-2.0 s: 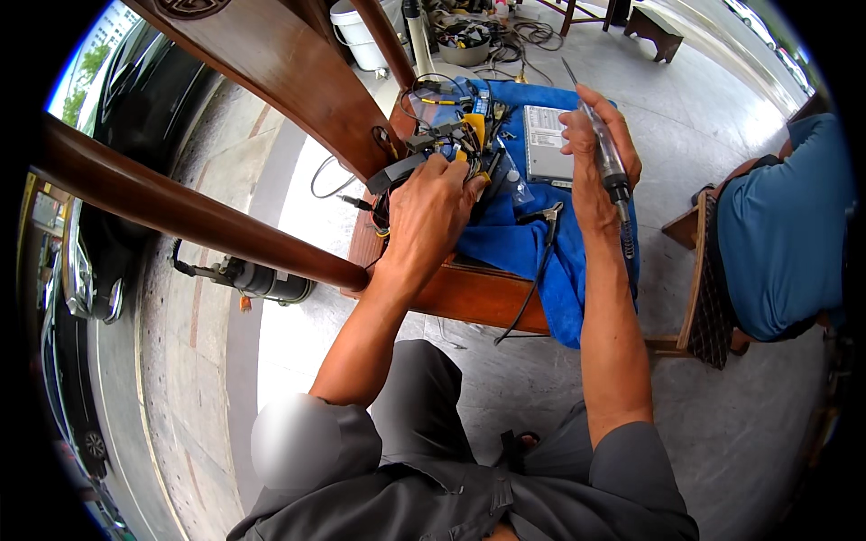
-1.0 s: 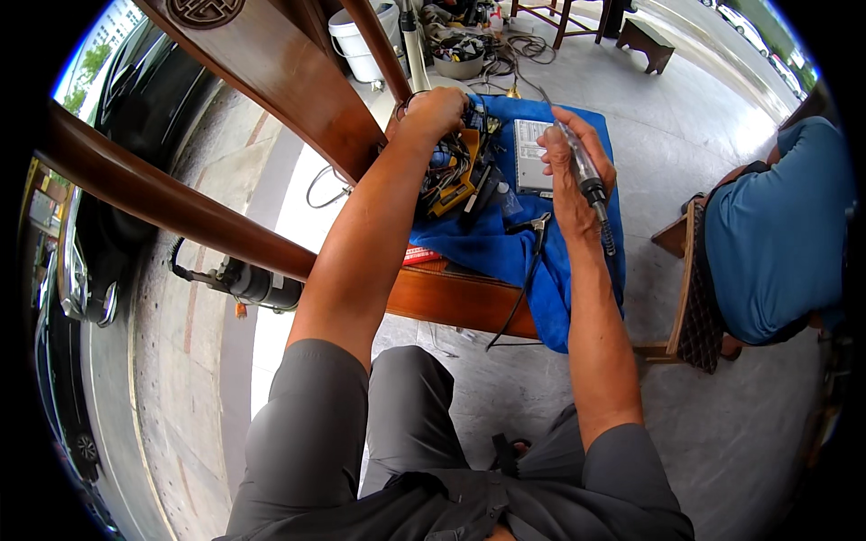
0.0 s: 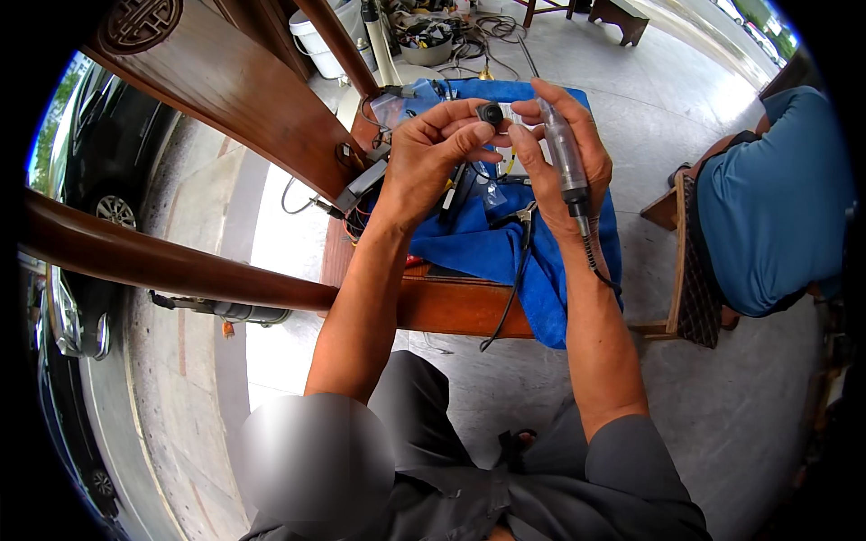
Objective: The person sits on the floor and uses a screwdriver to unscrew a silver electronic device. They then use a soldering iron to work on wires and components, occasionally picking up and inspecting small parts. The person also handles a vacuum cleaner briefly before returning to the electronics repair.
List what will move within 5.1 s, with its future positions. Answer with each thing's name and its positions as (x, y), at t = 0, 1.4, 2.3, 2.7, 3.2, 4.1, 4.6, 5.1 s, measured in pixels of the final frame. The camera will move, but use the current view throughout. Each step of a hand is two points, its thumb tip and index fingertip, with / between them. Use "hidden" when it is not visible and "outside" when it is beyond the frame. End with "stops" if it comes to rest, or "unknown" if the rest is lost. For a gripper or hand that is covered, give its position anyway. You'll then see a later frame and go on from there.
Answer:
clear-handled corded probe (soldering iron): (564, 156) (564, 144) (572, 135) (566, 138) (564, 142) (577, 140) (587, 133) (588, 136)
small black camera module with cable: (490, 115) (461, 90) (480, 96) (480, 105) (482, 114) (490, 120) (480, 116) (481, 118)
left hand: (484, 123)/(493, 107) (448, 103)/(471, 107) (465, 118)/(473, 92) (473, 115)/(488, 96) (479, 120)/(496, 102) (472, 110)/(498, 117) (456, 104)/(496, 96) (464, 109)/(498, 107)
right hand: (512, 130)/(535, 85) (516, 122)/(530, 89) (524, 121)/(534, 85) (521, 123)/(530, 86) (519, 124)/(527, 88) (527, 117)/(538, 85) (545, 111)/(555, 85) (541, 111)/(550, 84)

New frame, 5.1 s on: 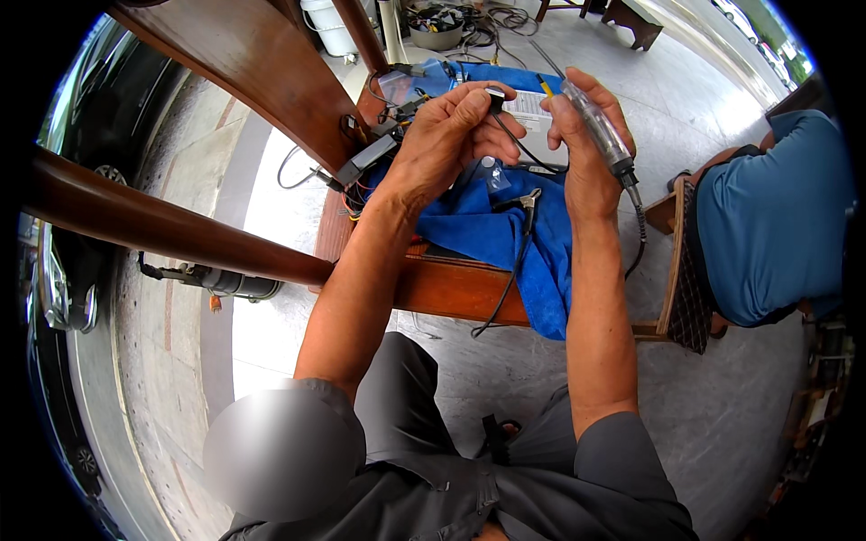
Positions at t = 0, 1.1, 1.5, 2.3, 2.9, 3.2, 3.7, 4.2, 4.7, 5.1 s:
clear-handled corded probe (soldering iron): (599, 128) (590, 127) (594, 129) (586, 134) (571, 136) (594, 129) (588, 135) (596, 131) (613, 135) (613, 131)
small black camera module with cable: (494, 100) (490, 89) (488, 93) (454, 68) (511, 97) (551, 96) (553, 99) (542, 104) (566, 119) (563, 110)
left hand: (478, 89)/(511, 91) (471, 80)/(500, 78) (488, 92)/(497, 84) (446, 70)/(463, 65) (492, 100)/(512, 78) (506, 108)/(518, 87) (484, 92)/(493, 91) (490, 93)/(500, 102) (543, 155)/(548, 170) (522, 121)/(527, 137)
right hand: (557, 99)/(566, 75) (543, 105)/(556, 80) (552, 97)/(556, 75) (543, 101)/(541, 87) (512, 124)/(526, 75) (539, 107)/(562, 72) (533, 111)/(551, 79) (548, 102)/(562, 78) (579, 91)/(579, 85) (579, 94)/(576, 82)

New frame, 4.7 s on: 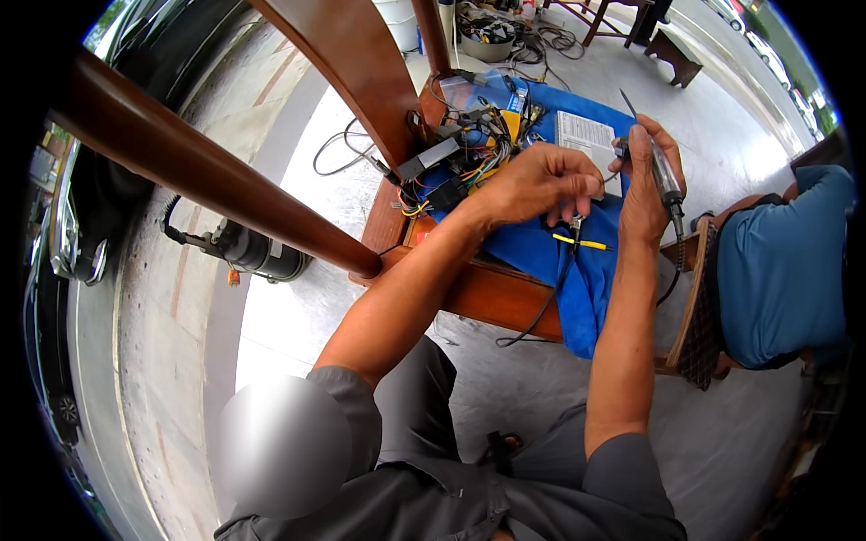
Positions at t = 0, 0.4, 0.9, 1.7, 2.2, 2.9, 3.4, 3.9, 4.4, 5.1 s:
clear-handled corded probe (soldering iron): (662, 172) (662, 168) (651, 165) (643, 164) stops
small black camera module with cable: (622, 150) (621, 142) (599, 112) (475, 77) hidden hidden hidden hidden hidden hidden
left hand: (598, 181)/(599, 195) (584, 146)/(585, 161) (537, 104)/(544, 115) (475, 87)/(468, 89) (523, 105)/(524, 97) (547, 168)/(548, 155) (563, 147)/(570, 141) (530, 153)/(540, 143) (529, 128)/(539, 121) (527, 169)/(513, 160)
right hand: (638, 127)/(636, 121) (638, 129)/(633, 117) (624, 129)/(628, 116) (613, 131)/(615, 118) stops

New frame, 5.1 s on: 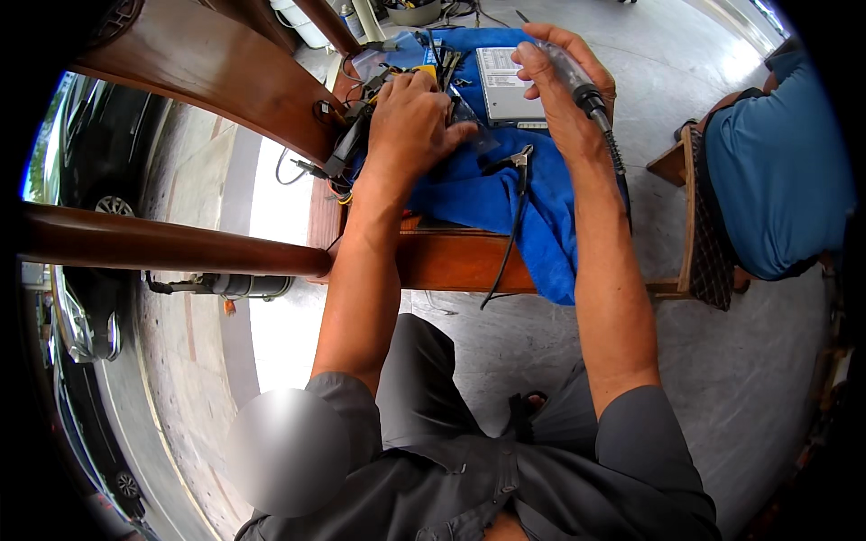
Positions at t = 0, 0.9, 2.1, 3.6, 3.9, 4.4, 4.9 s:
clear-handled corded probe (soldering iron): (571, 74) (570, 75) (533, 102) (581, 83) (578, 80) (585, 79) (557, 91)
silver finned electronic box: (509, 87) (509, 87) (509, 87) (520, 83) (517, 81) (518, 72) (478, 52)
black tweezers: hidden (466, 95) (478, 69) (557, 46) (556, 44) (564, 35) (527, 40)
left hand: (459, 119)/(440, 115) (446, 49)/(442, 51) (452, 57)/(457, 52) (493, 87)/(466, 67) (491, 88)/(463, 66) (487, 85)/(492, 81) (482, 72)/(462, 55)
right hand: (522, 52)/(527, 32) (521, 48)/(521, 35) (477, 82)/(486, 71) (556, 59)/(566, 64) (553, 55)/(563, 60) (557, 46)/(571, 42) (515, 48)/(532, 33)

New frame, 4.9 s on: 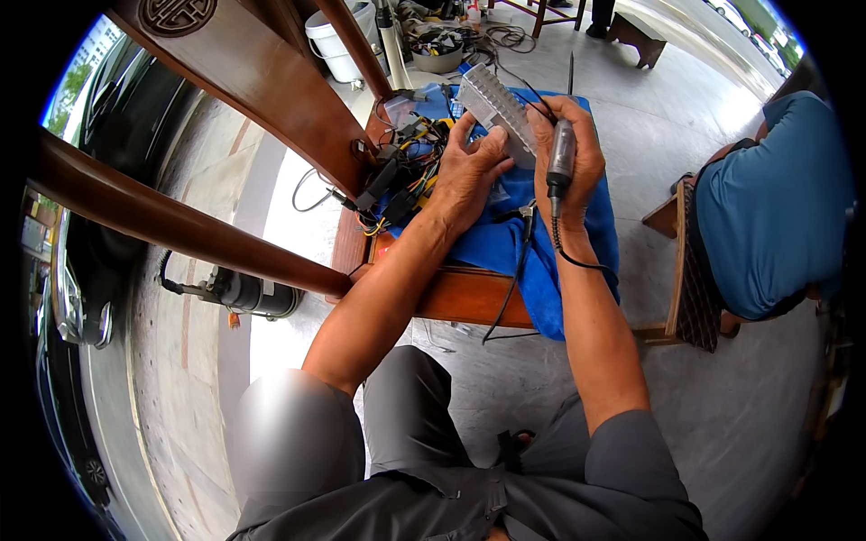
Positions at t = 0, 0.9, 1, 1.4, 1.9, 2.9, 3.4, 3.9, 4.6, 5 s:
clear-handled corded probe (soldering iron): (562, 153) (579, 142) (571, 142) (545, 152) (527, 160) hidden hidden hidden (513, 149) (513, 149)
silver finned electronic box: (498, 114) (426, 100) (426, 100) (448, 99) (446, 97) (418, 98) (420, 94) (445, 98) (481, 122) (479, 119)
black tweezers: (540, 107) (542, 96) (536, 101) (513, 118) hidden hidden hidden hidden (536, 109) (544, 117)
left hand: (499, 131)/(482, 112) (408, 95)/(445, 85) (403, 93)/(444, 84) (392, 94)/(462, 78) (413, 95)/(468, 82) (372, 95)/(445, 75) (366, 96)/(444, 73) (413, 101)/(470, 89) (483, 134)/(483, 92) (496, 143)/(452, 81)
right hand: (530, 113)/(545, 101) (535, 114)/(536, 109) (533, 116)/(532, 112) (509, 132)/(516, 124) (499, 144)/(507, 125) (514, 133)/(504, 129) (463, 145)/(481, 105) (507, 122)/(493, 117) (538, 113)/(529, 112) (548, 101)/(533, 100)

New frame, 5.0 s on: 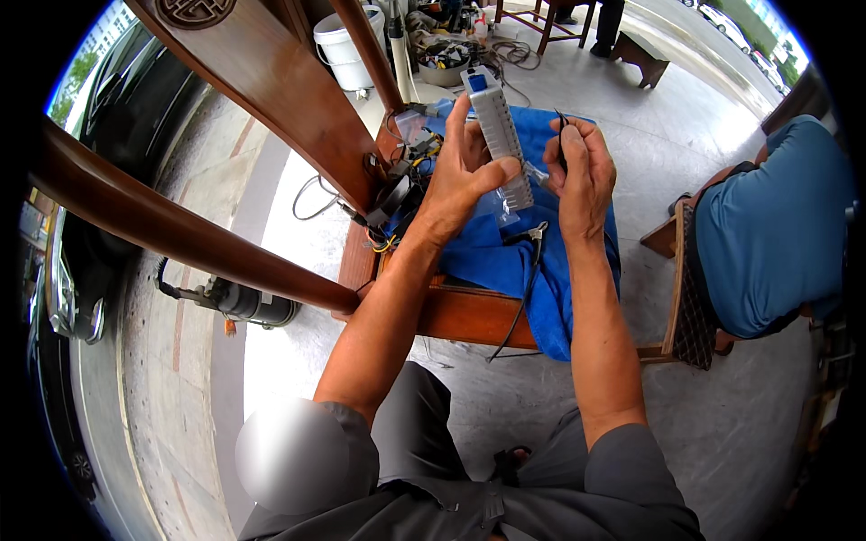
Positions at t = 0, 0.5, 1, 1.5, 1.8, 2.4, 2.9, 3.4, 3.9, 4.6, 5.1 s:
silver finned electronic box: (499, 141) (498, 134) (487, 121) (487, 118) (511, 131) (545, 171) (559, 187) (570, 212) (581, 219) stops
black tweezers: (562, 142) (537, 141) (544, 146) (551, 150) (589, 139) (569, 147) (590, 196) (615, 252) (625, 250) stops
left hand: (516, 167)/(470, 99) (527, 174)/(458, 91) (528, 173)/(442, 82) (521, 167)/(431, 85) (529, 180)/(461, 89) (549, 231)/(521, 115) (559, 244)/(542, 123) (564, 259)/(578, 147) (557, 252)/(594, 169) stops
right hand: (568, 126)/(550, 124) (526, 146)/(534, 130) (534, 150)/(539, 130) (551, 158)/(552, 147) (584, 145)/(578, 140) (572, 157)/(568, 149) (588, 205)/(586, 192) (600, 252)/(605, 229) (614, 252)/(624, 236) (606, 240)/(615, 238) (608, 240)/(619, 237)

